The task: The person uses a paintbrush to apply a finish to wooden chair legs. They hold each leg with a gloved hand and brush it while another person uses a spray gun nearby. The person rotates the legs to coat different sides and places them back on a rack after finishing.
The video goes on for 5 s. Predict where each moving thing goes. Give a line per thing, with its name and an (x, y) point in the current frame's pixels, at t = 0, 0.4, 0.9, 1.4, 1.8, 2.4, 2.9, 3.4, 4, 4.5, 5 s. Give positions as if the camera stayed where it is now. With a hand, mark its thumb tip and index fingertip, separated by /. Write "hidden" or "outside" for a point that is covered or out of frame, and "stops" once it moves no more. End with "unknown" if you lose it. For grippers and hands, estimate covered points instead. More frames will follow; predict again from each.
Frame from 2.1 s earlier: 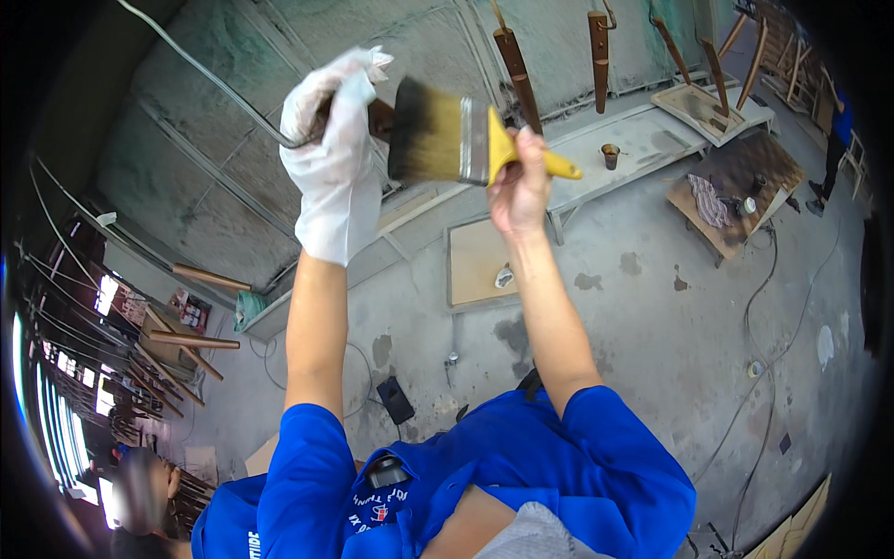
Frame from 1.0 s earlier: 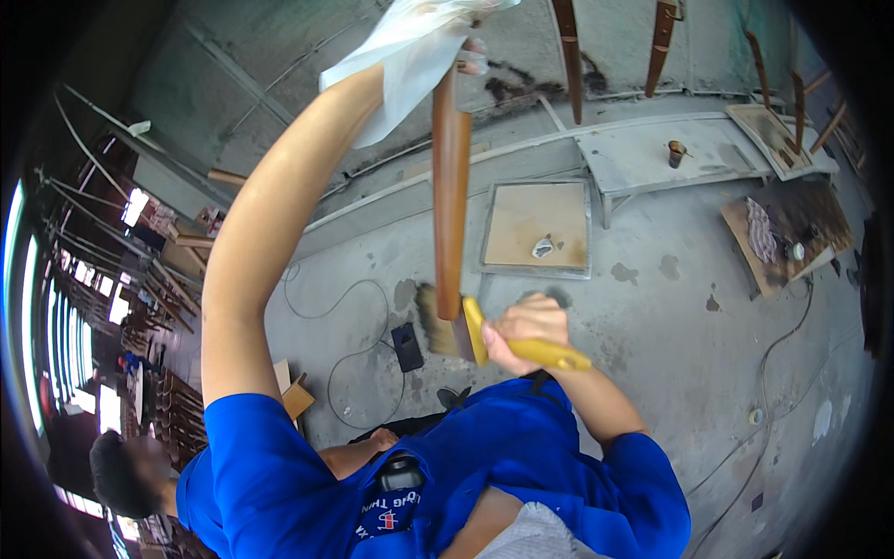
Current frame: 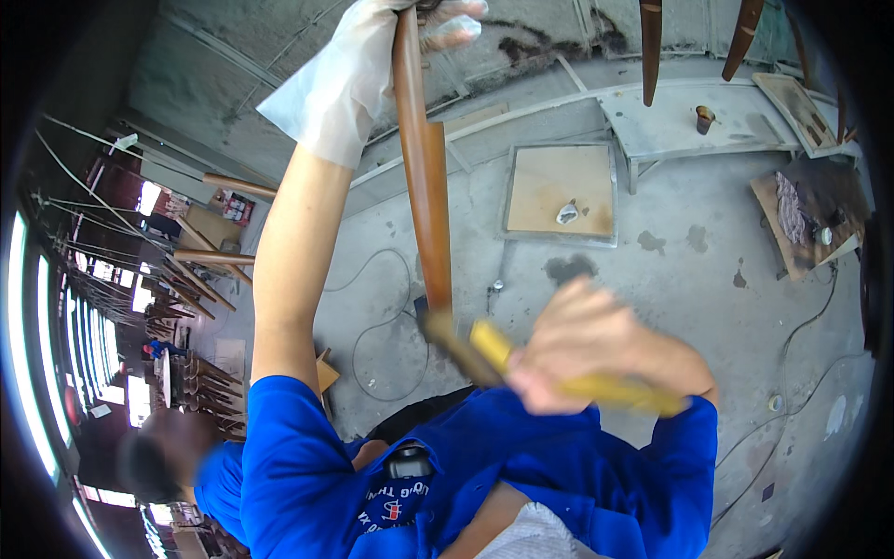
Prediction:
yellow-handled paintbrush: (510, 363) (529, 247) (551, 246) outside (343, 75) (545, 199) (536, 153) (360, 18) (272, 58) (348, 12) (319, 69)
notched brown wooden chair leg: (425, 168) (418, 176) (402, 180) (400, 152) (407, 162) (329, 182) (272, 144) (267, 137) (230, 169) (215, 164) hidden
metal hanging hook: hidden hidden hidden hidden outside (294, 19) (270, 51) (263, 87) (232, 134) (194, 142) hidden
left hand: outside outside outside outside (301, 15)/outside outside (225, 4)/outside (191, 24)/(203, 14) (154, 55)/(160, 49) (130, 80)/(139, 72) (149, 82)/(123, 92)
right hand: (515, 349)/(547, 362) (503, 255)/(529, 263) (504, 318)/(538, 342) outside (313, 81)/(345, 76) (544, 164)/(555, 177) (547, 98)/(558, 127) outside/(373, 0) (274, 22)/(278, 37) outside (287, 50)/(298, 57)

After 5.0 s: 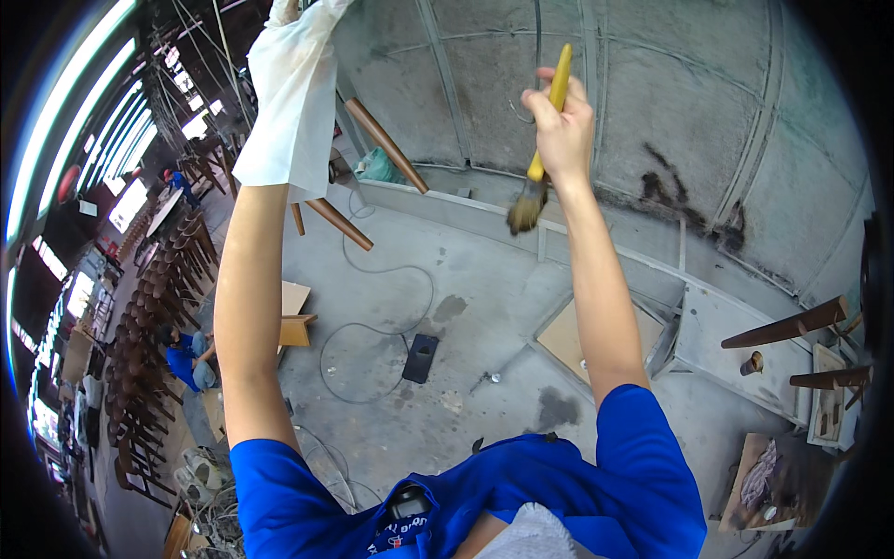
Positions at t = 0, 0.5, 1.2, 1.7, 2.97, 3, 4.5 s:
yellow-handled paintbrush: (543, 151) (498, 169) (396, 201) (650, 295) (499, 96) (498, 93) (663, 96)
tapered brown wooden chair leg: (387, 145) (387, 145) (558, 195) (559, 205) (535, 294) (538, 297) (629, 305)
metal hanging hook: hidden hidden (410, 97) (433, 94) (466, 132) (462, 134) (528, 148)
metal hanging hook: hidden hidden (468, 78) (501, 94) (523, 140) (519, 138) (594, 162)
left hand: outside (409, 4)/outside outside (461, 20)/outside (464, 23)/(534, 5) (464, 24)/(534, 5) (551, 31)/(616, 10)
right hand: (531, 98)/(532, 114) (463, 143)/(464, 143) (378, 203)/(395, 191) (653, 284)/(643, 264) (491, 133)/(494, 118) (489, 142)/(487, 125) (679, 121)/(662, 50)

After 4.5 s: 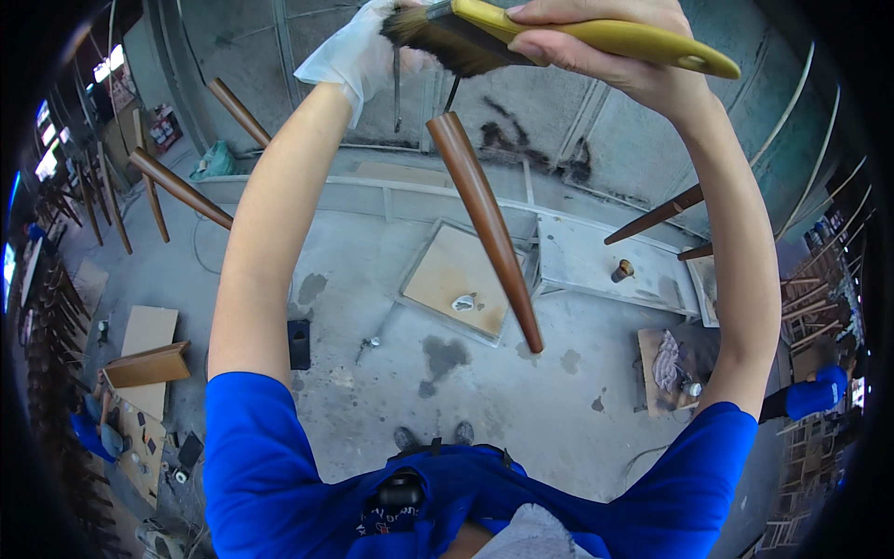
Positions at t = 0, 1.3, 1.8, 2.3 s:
yellow-handled paintbrush: (517, 31) (536, 437) outside (629, 532)
tapered brown wooden chair leg: (489, 226) (400, 218) (494, 188) hidden
metal hanging hook: (453, 92) (479, 78) hidden hidden
left hand: outside (444, 16)/outside unknown
right hand: (527, 45)/(520, 4) (536, 438)/(534, 440) outside (642, 525)/(629, 522)

